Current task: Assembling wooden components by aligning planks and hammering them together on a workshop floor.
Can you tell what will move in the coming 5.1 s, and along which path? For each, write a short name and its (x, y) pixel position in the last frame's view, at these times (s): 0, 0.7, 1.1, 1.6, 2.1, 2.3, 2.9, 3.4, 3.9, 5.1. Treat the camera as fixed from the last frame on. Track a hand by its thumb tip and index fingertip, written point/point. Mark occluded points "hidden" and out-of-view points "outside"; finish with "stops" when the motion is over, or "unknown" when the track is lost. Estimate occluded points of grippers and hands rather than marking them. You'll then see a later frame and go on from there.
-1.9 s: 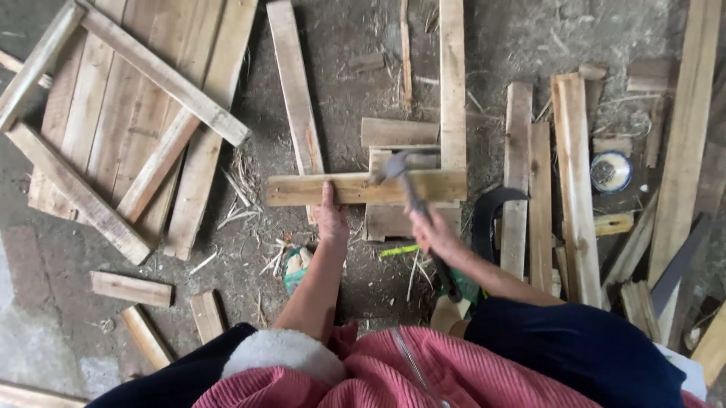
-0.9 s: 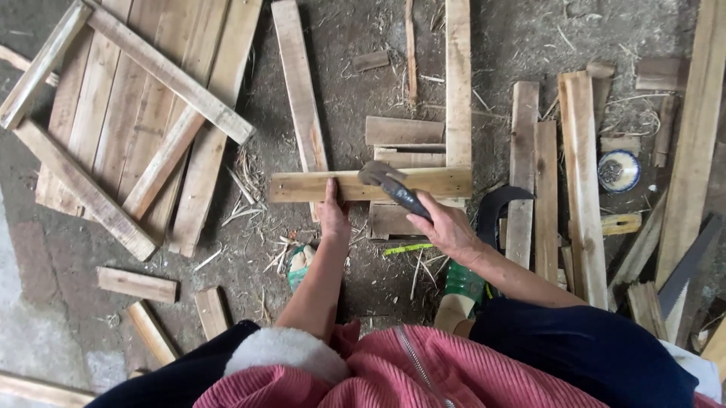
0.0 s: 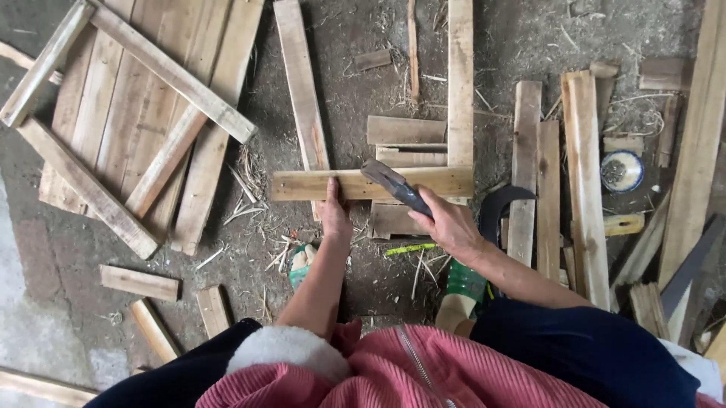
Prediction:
claw hammer with dark handle: (399, 190) (394, 190) (402, 187) (553, 210) (614, 249) (623, 260) (604, 259) (527, 216) (532, 177) (438, 170)
L-shaped assembly of two nailed planks: (372, 186) (370, 186) (370, 185) (379, 149) (519, 96) (474, 220) (433, 230) (435, 230) (442, 193) (447, 199)
left hand: (333, 177)/(330, 183) (331, 177)/(329, 182) (333, 171)/(330, 178) (374, 140)/(371, 103) (522, 169)/(500, 75) (524, 267)/(544, 225) (421, 204)/(427, 213) (411, 229)/(416, 201) (423, 212)/(425, 172) (430, 212)/(414, 181)
right hand: (409, 217)/(412, 195) (409, 216)/(410, 192) (412, 215)/(414, 193) (545, 191)/(556, 137) (610, 242)/(596, 229) (624, 251)/(613, 245) (595, 239)/(568, 242) (495, 220)/(497, 215) (498, 175)/(505, 189) (423, 187)/(419, 174)

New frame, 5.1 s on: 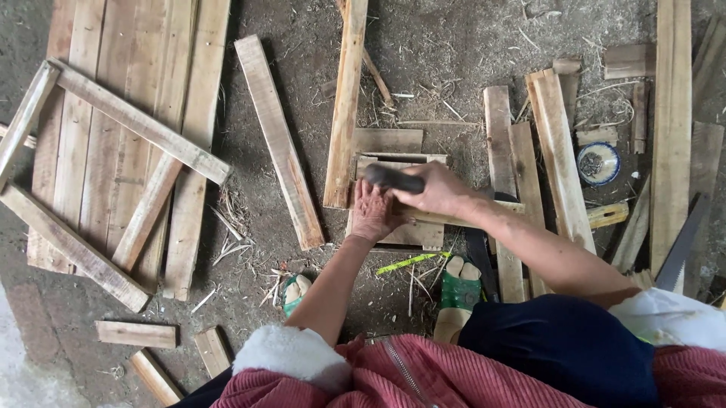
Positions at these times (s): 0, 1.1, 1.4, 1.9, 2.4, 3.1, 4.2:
claw hammer with dark handle: (414, 185) (420, 170) (408, 162) (449, 168) (429, 184) (407, 173) (401, 186)
left hand: (413, 224)/(395, 195) (410, 226)/(402, 191) (416, 223)/(399, 192) (412, 224)/(401, 191) (411, 222)/(402, 194) (413, 223)/(401, 191) (410, 220)/(395, 180)
right hand: (401, 203)/(396, 190) (402, 177)/(417, 186) (385, 181)/(401, 179) (419, 178)/(423, 176) (409, 193)/(423, 200) (396, 188)/(403, 189) (376, 207)/(374, 192)

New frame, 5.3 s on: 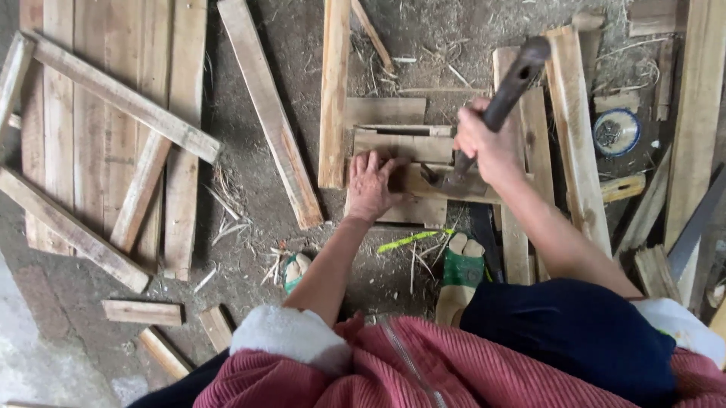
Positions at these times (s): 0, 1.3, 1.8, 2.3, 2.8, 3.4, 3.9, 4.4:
claw hammer with dark handle: (492, 118) (384, 180) (471, 115) (385, 165) (404, 159) (381, 170) (380, 196) (435, 130)
left hand: (406, 201)/(396, 166) (407, 198)/(385, 169) (408, 201)/(402, 164) (412, 199)/(389, 158) (407, 204)/(389, 163) (414, 204)/(394, 168) (364, 201)/(359, 180) (406, 198)/(389, 163)
right hand: (460, 111)/(469, 120) (351, 186)/(347, 176) (435, 112)/(447, 112) (365, 183)/(359, 168) (383, 173)/(377, 156) (354, 186)/(354, 175) (346, 196)/(353, 180) (388, 145)/(396, 144)

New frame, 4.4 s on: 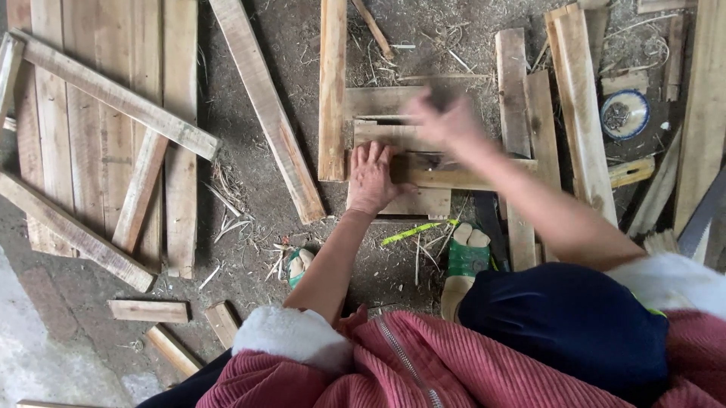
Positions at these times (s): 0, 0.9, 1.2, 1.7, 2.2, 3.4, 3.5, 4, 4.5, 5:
claw hammer with dark handle: (437, 125) (400, 147) (528, 86) (538, 89) (520, 132) (546, 129) (470, 142) (400, 164) (383, 159) (532, 111)
left hand: (408, 194)/(390, 158) (412, 192)/(390, 149) (411, 195)/(397, 155) (429, 173)/(423, 165) (451, 157)/(458, 161) (411, 192)/(414, 156) (412, 192)/(414, 157) (414, 194)/(401, 155) (416, 188)/(410, 148) (419, 192)/(415, 154)
right hand: (388, 141)/(396, 140) (388, 151)/(391, 142) (492, 78)/(503, 94) (499, 84)/(509, 99) (491, 150)/(498, 154) (501, 124)/(505, 131) (448, 141)/(453, 142) (377, 162)/(382, 153) (358, 163)/(364, 155) (509, 94)/(498, 102)

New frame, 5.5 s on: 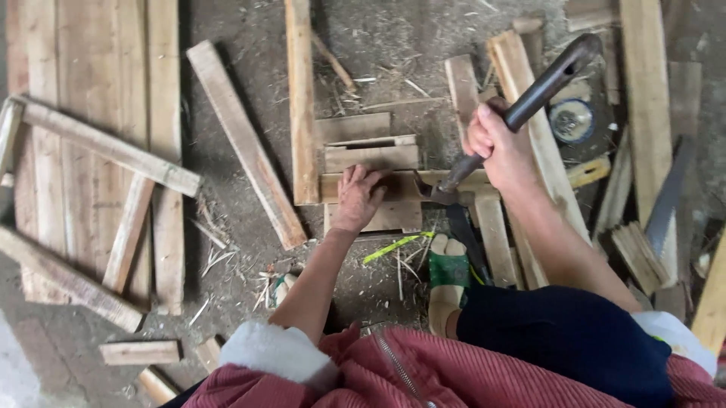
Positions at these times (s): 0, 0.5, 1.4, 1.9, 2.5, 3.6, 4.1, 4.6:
claw hammer with dark handle: (510, 120) (580, 215) (554, 208) stops
L-shaped assembly of two nailed planks: (399, 186) (407, 188) (392, 192) (391, 192) (403, 191) (292, 100) (269, 67) (416, 152)
left hand: (385, 190)/(388, 174) (388, 172)/(392, 164) (296, 178)/(297, 178) (304, 176)/(305, 177) (303, 170)/(304, 169) (241, 100)/(201, 12) (310, 71)/(288, 47) (405, 210)/(418, 145)
right hand: (485, 105)/(484, 120) (545, 200)/(552, 210) (436, 158)/(433, 152) (434, 157)/(433, 150) (509, 173)/(510, 177) (495, 180)/(482, 183) (488, 192)/(480, 197) (468, 101)/(425, 143)

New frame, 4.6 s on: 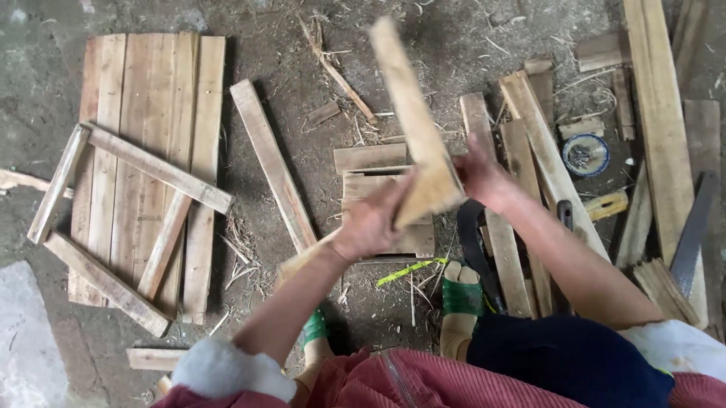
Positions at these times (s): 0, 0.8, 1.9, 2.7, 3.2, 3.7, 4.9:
L-shaped assembly of two nailed planks: (422, 176) (389, 208) (377, 208) (388, 212) (391, 215) (463, 177) (476, 131)
loose pale wooden plank: (276, 170) (276, 170) (272, 164) (294, 165) stops
left hand: (409, 228)/(422, 169) (281, 220)/(277, 219) (296, 215)/(289, 208) (287, 208)/(292, 211) (297, 213)/(302, 215) (390, 204)/(402, 181) (492, 181)/(490, 120)
right hand: (471, 130)/(432, 168) (460, 160)/(472, 165) (586, 146)/(584, 138) (420, 227)/(406, 197) (429, 228)/(415, 198) (474, 221)/(476, 181) (535, 238)/(531, 226)

